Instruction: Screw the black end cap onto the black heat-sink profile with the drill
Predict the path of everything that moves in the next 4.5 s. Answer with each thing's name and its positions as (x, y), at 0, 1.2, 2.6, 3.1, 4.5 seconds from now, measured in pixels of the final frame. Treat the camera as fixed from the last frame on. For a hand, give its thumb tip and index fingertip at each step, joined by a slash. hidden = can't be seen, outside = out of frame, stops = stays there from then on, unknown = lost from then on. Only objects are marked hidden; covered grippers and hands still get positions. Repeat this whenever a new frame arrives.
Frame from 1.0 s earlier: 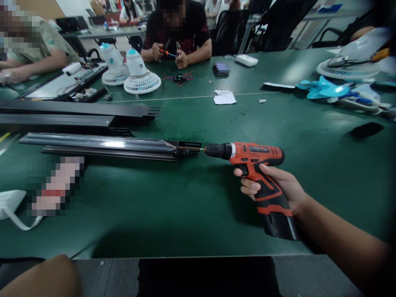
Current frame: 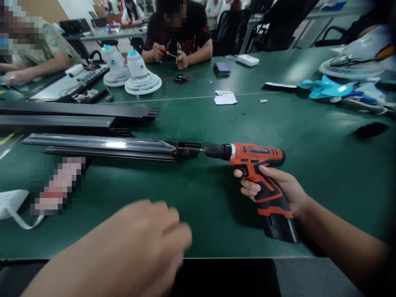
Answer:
left hand: (173, 223)/(175, 218) (179, 154)/(179, 143) stops

